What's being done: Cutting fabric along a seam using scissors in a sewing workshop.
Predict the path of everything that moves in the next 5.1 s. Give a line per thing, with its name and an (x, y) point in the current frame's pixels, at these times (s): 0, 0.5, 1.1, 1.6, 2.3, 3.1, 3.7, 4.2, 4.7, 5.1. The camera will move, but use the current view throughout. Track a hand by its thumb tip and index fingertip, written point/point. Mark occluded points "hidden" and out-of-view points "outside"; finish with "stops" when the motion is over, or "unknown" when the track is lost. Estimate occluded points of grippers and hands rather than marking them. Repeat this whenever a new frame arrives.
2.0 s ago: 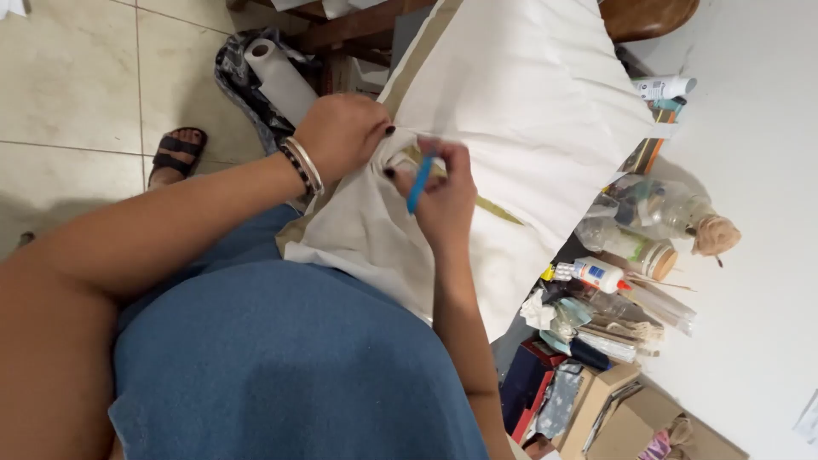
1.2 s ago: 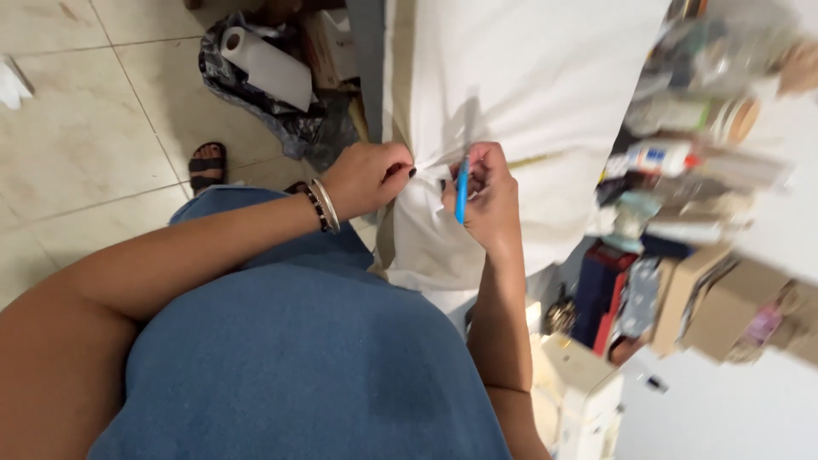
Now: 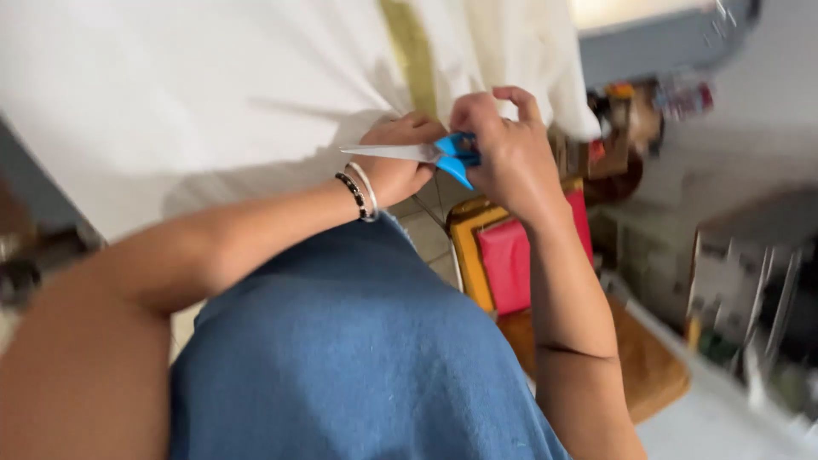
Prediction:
blue-handled scissors: (431, 153) (507, 200) (455, 166) (442, 182) (670, 141) (436, 23) outside outside outside outside
white fabric cover with beige trim: (307, 83) (366, 30) (368, 21) (351, 17) (444, 213) (222, 116) (198, 89) (197, 100) (195, 114) (200, 132)
left hand: (436, 162)/(440, 141) (465, 143)/(446, 148) (488, 131)/(468, 132) (492, 129)/(460, 140) (692, 96)/(647, 106) (284, 36)/(325, 85) (272, 10)/(283, 84) outside/(302, 42) outside/(280, 66) (247, 2)/(281, 65)
right hand: (475, 164)/(464, 122) (474, 204)/(474, 190) (416, 159)/(438, 148) (407, 174)/(434, 159) (597, 178)/(687, 76) (370, 57)/outside outside outside outside (274, 34)/outside

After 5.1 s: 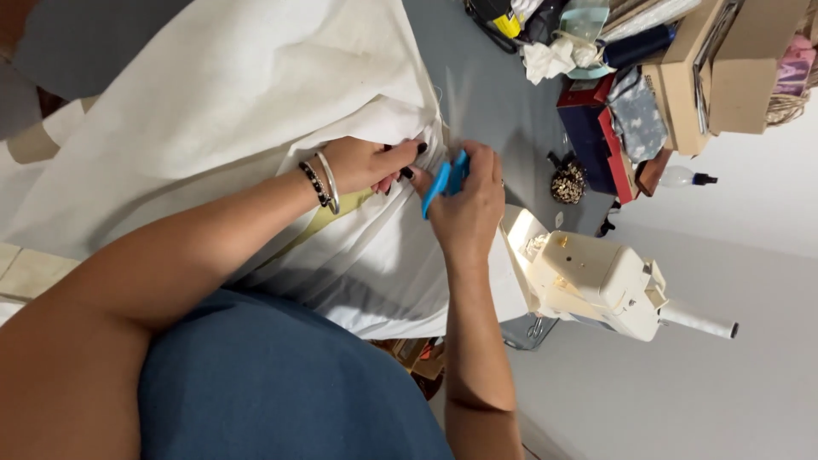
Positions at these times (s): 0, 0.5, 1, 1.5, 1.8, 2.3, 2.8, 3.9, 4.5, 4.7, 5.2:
blue-handled scissors: (450, 160) (478, 151) (442, 156) (425, 159) (486, 165) (485, 153) (485, 150) (484, 156) (476, 150) (509, 188) (462, 232)
white fabric cover with beige trim: (294, 160) (300, 156) (307, 151) (308, 138) (319, 138) (334, 134) (347, 146) (372, 135) (330, 142) (335, 141) (318, 144)
left hand: (417, 147)/(393, 184) (424, 154)/(387, 183) (422, 151)/(387, 182) (418, 158)/(389, 176) (421, 152)/(381, 184) (438, 158)/(405, 167) (464, 169)/(440, 187) (459, 151)/(430, 176) (464, 149)/(442, 177) (463, 154)/(414, 181) (449, 154)/(406, 176)
right hand: (407, 169)/(462, 150) (454, 168)/(463, 153) (431, 169)/(460, 150) (397, 179)/(438, 169) (453, 178)/(464, 172) (446, 168)/(460, 161) (450, 176)/(454, 164) (446, 175)/(465, 162) (447, 171)/(462, 159) (470, 205)/(478, 197) (449, 263)/(445, 259)

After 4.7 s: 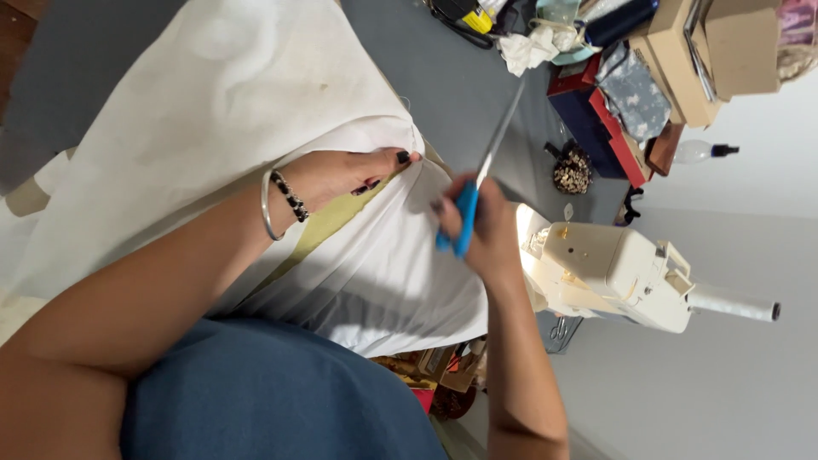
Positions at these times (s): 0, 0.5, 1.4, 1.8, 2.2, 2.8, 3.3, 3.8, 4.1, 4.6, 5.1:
blue-handled scissors: (479, 181) (438, 233) (438, 227) (429, 229) (419, 228) (419, 230) (445, 153) (429, 146) (428, 144) (423, 144) (443, 148)
white fabric cover with beige trim: (281, 153) (273, 160) (272, 157) (271, 157) (271, 157) (267, 152) (283, 155) (298, 183) (315, 194) (317, 190) (333, 185)
left hand: (417, 150)/(371, 184) (409, 154)/(369, 181) (400, 161)/(363, 192) (403, 154)/(369, 183) (397, 155)/(363, 178) (397, 160)/(352, 176) (393, 174)/(368, 204) (359, 148)/(349, 190) (330, 131)/(309, 174) (295, 133)/(271, 168) (293, 144)/(231, 133)
right hand: (440, 203)/(450, 194) (425, 267)/(426, 263) (427, 261)/(430, 258) (411, 262)/(418, 254) (400, 264)/(407, 257) (399, 264)/(404, 258) (390, 166)/(442, 126) (405, 146)/(430, 121) (404, 142)/(423, 124) (401, 139)/(424, 125) (411, 151)/(435, 129)

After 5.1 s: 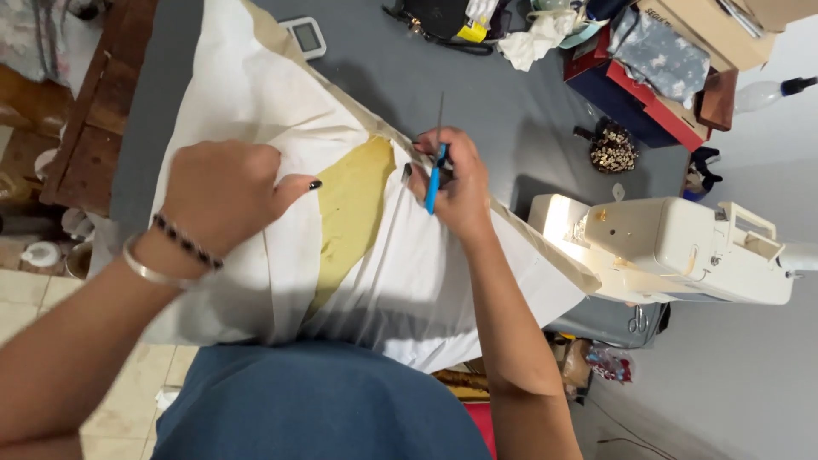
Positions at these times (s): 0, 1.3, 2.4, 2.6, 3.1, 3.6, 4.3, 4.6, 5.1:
blue-handled scissors: (438, 156) (401, 238) (395, 240) (392, 241) (377, 217) (408, 177) (377, 270) (356, 268) (366, 264)
white fabric cover with beige trim: (345, 211) (299, 226) (286, 242) (288, 243) (265, 263) (261, 253) (265, 247) (266, 249) (252, 251)
left hand: (304, 183)/(254, 186) (318, 171)/(311, 175) (311, 171)/(313, 189) (320, 178)/(313, 189) (291, 179)/(299, 189) (301, 188)/(296, 188) (304, 194)/(295, 194) (304, 196)/(297, 195) (289, 198)/(287, 198)
right hand: (410, 166)/(427, 140) (405, 291)/(406, 281) (381, 290)/(403, 286) (385, 290)/(396, 285) (332, 228)/(351, 180) (364, 233)/(382, 209) (371, 323)/(378, 319) (333, 321)/(368, 314) (347, 326)/(361, 304)

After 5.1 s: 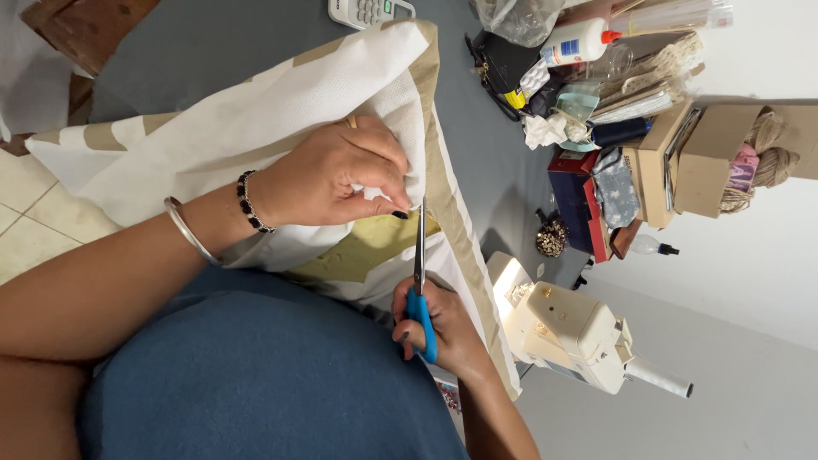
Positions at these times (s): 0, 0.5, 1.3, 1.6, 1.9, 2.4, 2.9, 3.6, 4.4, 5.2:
blue-handled scissors: (419, 284) (419, 280) (422, 285) (419, 277) (422, 282) (421, 284) (421, 282) (406, 270) (396, 266) (398, 291)
white fabric cover with beige trim: (345, 236) (346, 233) (347, 229) (346, 230) (346, 228) (345, 228) (345, 228) (343, 231) (341, 239) (369, 233)
left hand: (406, 207)/(405, 206) (396, 213)/(396, 212) (389, 212)/(391, 207) (387, 213)/(389, 210) (387, 210)/(390, 205) (386, 213)/(392, 207) (385, 212)/(390, 208) (380, 215)/(380, 216) (350, 226)/(355, 214) (352, 233)/(316, 224)
right hand: (392, 335)/(391, 313) (387, 323)/(397, 313) (395, 331)/(404, 325) (393, 321)/(401, 319) (400, 331)/(403, 323) (395, 329)/(404, 324) (395, 326)/(404, 324) (377, 312)/(382, 305) (372, 311)/(373, 303) (382, 355)/(356, 305)

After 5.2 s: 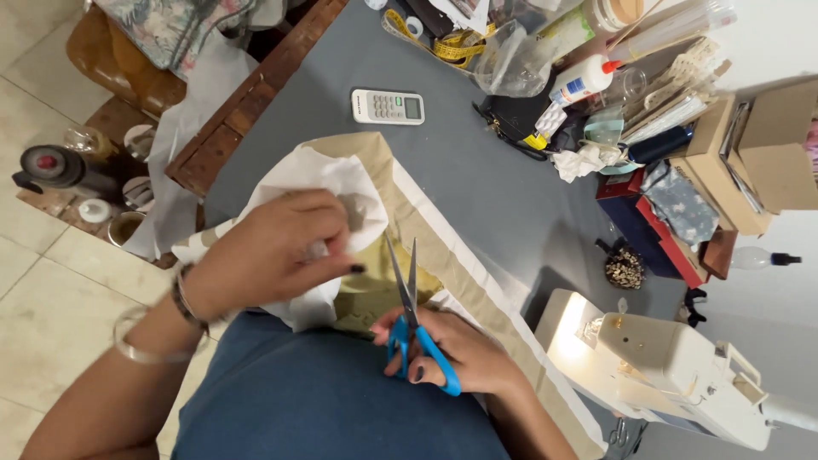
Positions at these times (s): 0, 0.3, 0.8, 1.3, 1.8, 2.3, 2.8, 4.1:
blue-handled scissors: (412, 314) (423, 332) (407, 322) (405, 313) (403, 303) (401, 308) (396, 306) (477, 213)
white fabric cover with beige trim: (371, 262) (382, 270) (343, 268) (340, 268) (347, 263) (350, 263) (351, 263) (374, 264)
left hand: (357, 264)/(327, 260) (375, 222)/(370, 217) (331, 237)/(337, 233) (344, 234)/(345, 229) (351, 229)/(357, 220) (348, 238)/(355, 224) (348, 241)/(355, 230) (364, 197)/(360, 174)
right hand: (400, 371)/(379, 332) (404, 389)/(392, 353) (393, 400)/(380, 353) (410, 367)/(390, 365) (403, 360)/(382, 352) (405, 361)/(386, 362) (385, 356)/(376, 353) (412, 226)/(453, 182)

